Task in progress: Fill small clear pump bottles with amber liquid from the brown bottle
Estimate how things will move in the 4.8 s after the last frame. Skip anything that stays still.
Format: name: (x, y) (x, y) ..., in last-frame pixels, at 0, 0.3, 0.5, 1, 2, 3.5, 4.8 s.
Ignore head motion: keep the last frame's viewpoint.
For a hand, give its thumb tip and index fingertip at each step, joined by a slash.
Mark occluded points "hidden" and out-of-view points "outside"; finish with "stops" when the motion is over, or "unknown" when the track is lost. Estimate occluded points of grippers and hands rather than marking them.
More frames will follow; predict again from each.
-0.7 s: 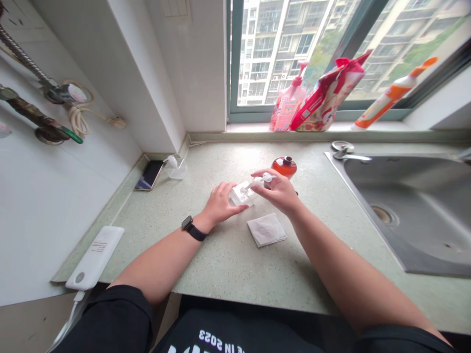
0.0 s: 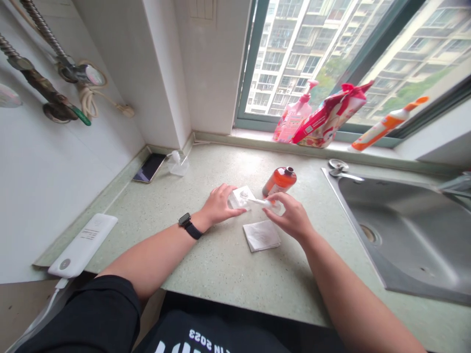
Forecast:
white pump head with tube: (271, 204) (286, 200) (325, 190) (325, 204) (316, 207) stops
right hand: (264, 208)/(268, 204) (280, 205)/(280, 199) (316, 195)/(316, 189) (315, 207)/(317, 204) (309, 197)/(312, 189) (266, 192)/(278, 174) (272, 195)/(274, 176)

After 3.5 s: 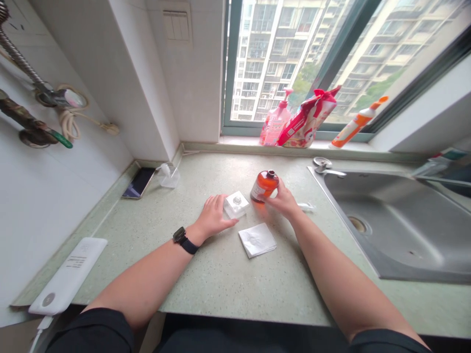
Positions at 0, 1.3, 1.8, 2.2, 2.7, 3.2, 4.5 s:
left hand: (237, 221)/(230, 201) (238, 215)/(232, 191) stops
right hand: (258, 195)/(267, 177) (264, 198)/(263, 180) (267, 197)/(264, 181) (268, 196)/(264, 180) stops

